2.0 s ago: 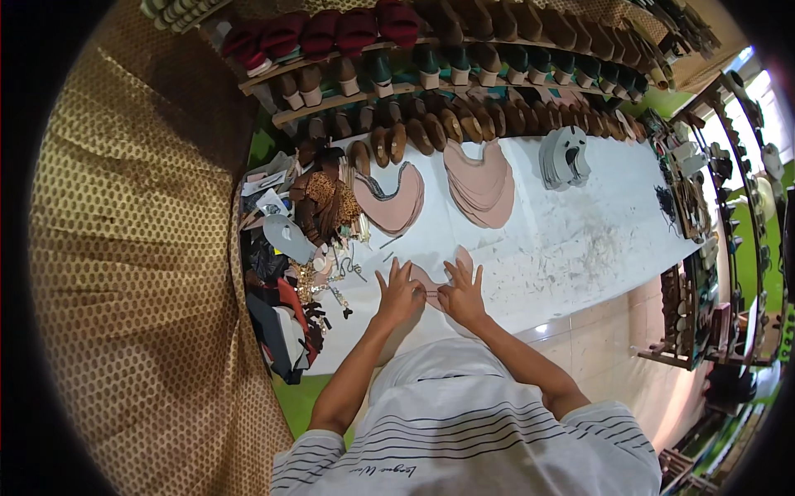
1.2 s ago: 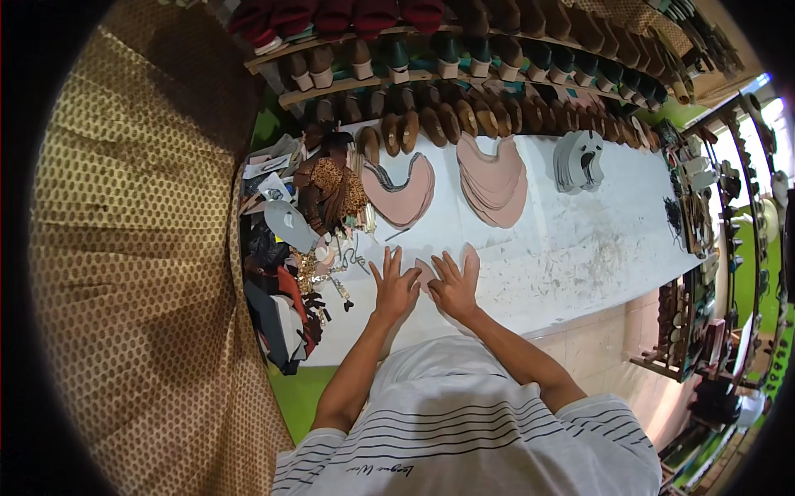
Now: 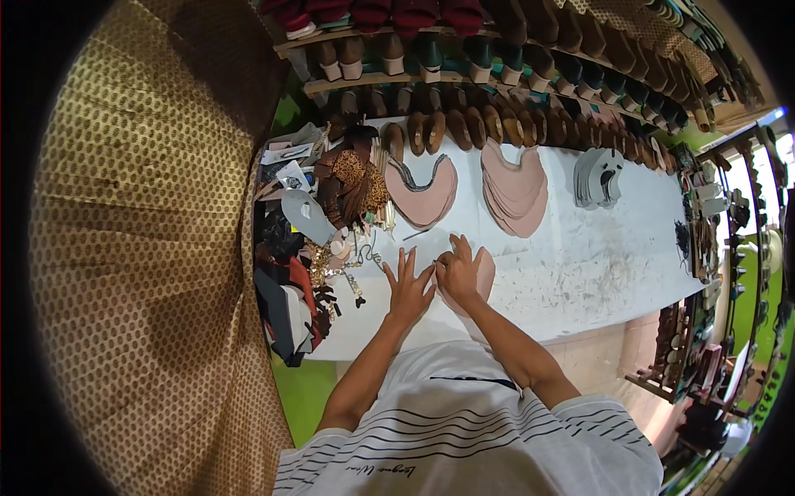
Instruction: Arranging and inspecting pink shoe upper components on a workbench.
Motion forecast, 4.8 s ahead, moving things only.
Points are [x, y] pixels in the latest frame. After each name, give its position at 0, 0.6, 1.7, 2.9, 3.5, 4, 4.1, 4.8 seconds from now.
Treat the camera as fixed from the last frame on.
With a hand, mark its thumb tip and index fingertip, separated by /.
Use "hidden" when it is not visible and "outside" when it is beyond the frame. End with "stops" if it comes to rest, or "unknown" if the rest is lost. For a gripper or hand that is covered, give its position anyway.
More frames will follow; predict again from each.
right hand: [438, 264]/[441, 262] [436, 264]/[439, 262] [447, 265]/[446, 262] [452, 274]/[455, 271] [451, 274]/[455, 269] [449, 275]/[454, 272] stops

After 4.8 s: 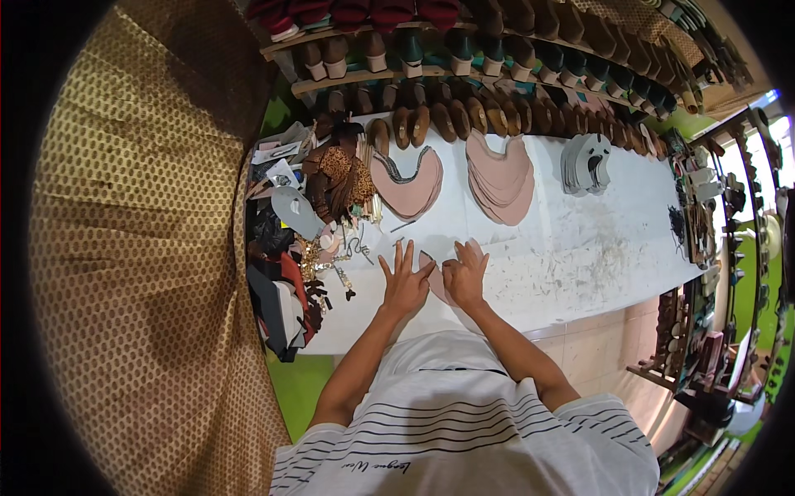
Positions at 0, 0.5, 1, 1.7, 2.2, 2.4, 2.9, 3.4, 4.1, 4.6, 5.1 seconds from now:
thin gray tape strip: [402, 226] [402, 226] [402, 226] [402, 226] [402, 226] [402, 226] [403, 225] [449, 276] [440, 289] stops
right hand: [444, 269]/[445, 268] [440, 270]/[444, 266] [437, 271]/[441, 269] [445, 280]/[442, 268] [475, 293]/[472, 285] [477, 292]/[474, 284] unknown

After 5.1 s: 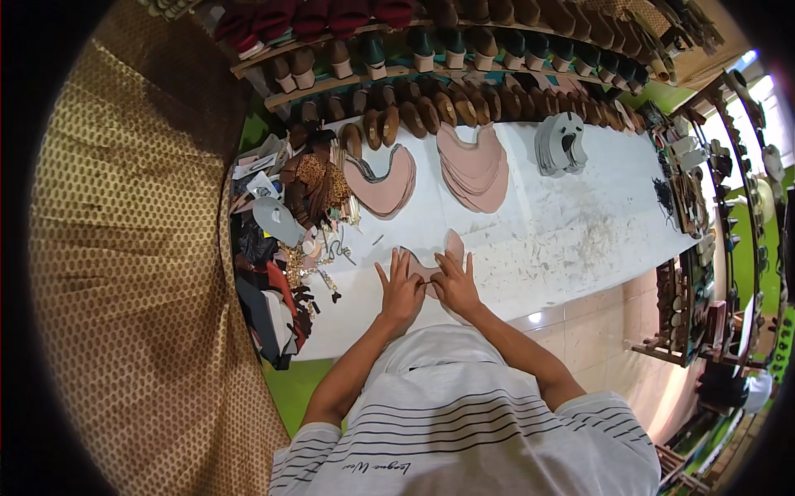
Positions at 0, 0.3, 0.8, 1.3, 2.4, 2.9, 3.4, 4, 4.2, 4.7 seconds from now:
left hand: [423, 289]/[419, 285] [419, 288]/[417, 284] [418, 286]/[417, 282] [419, 286]/[414, 282] [420, 287]/[414, 271] [426, 297]/[431, 283] [424, 293]/[428, 278] [416, 287]/[413, 266] [416, 287]/[414, 265] [415, 283]/[420, 264]

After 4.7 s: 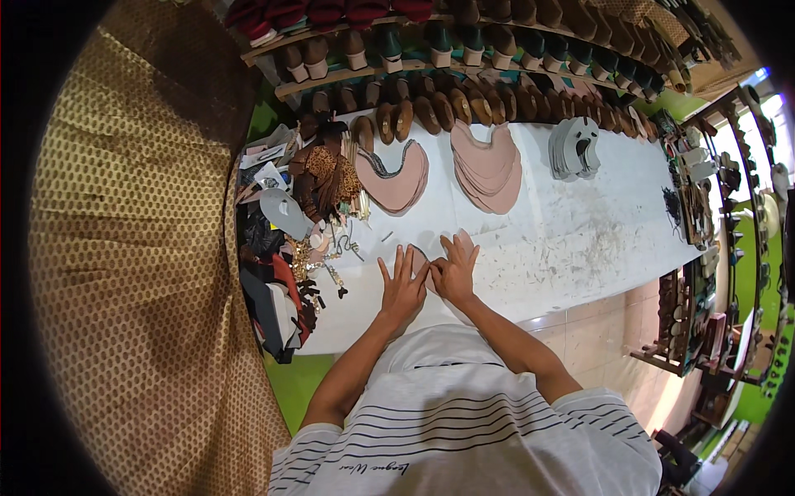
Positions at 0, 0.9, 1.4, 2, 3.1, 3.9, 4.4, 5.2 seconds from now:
left hand: [423, 281]/[428, 262] [425, 281]/[430, 262] [426, 286]/[433, 265] [427, 288]/[434, 265] [438, 286]/[446, 264] unknown
right hand: [433, 267]/[436, 265] [448, 277]/[451, 274] [451, 276]/[452, 275] [454, 270]/[455, 269] [453, 268]/[455, 266] [453, 267]/[456, 263] [456, 264]/[458, 261] [469, 276]/[464, 267]

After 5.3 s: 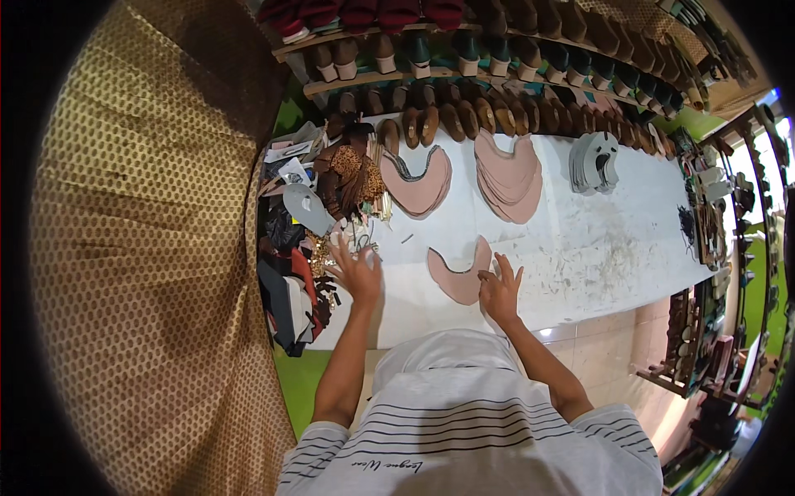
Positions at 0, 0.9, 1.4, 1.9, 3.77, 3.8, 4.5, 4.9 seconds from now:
thin gray tape strip: hidden hidden hidden hidden [429, 282] [428, 282] [424, 266] [459, 273]
left hand: [377, 257]/[371, 249] [381, 279]/[377, 280] [375, 258]/[368, 258] [375, 262]/[372, 259] [428, 281]/[422, 282] [425, 279]/[419, 280] [421, 264]/[415, 265] [446, 285]/[444, 272]
right hand: [485, 283]/[480, 275] [482, 286]/[477, 278] [484, 287]/[480, 279] [483, 286]/[479, 281] [483, 276]/[483, 274] [483, 276]/[483, 274] [470, 283]/[471, 281] [470, 274]/[472, 271]

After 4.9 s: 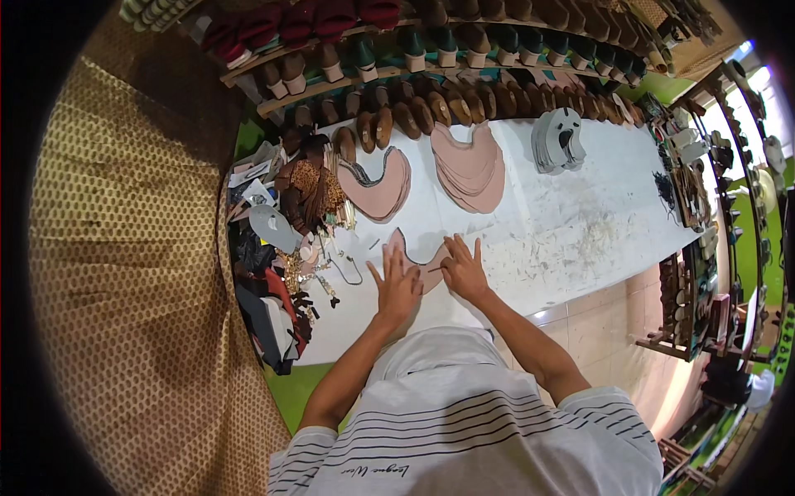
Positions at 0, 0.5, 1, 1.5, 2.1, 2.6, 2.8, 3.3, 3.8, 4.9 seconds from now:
left hand: [420, 284]/[417, 271] [424, 289]/[424, 272] [425, 289]/[424, 273] [426, 289]/[424, 274] [426, 291]/[426, 265] [422, 285]/[422, 265] [424, 286]/[422, 263] [424, 286]/[422, 265] [424, 286]/[429, 260] [428, 290]/[434, 256]

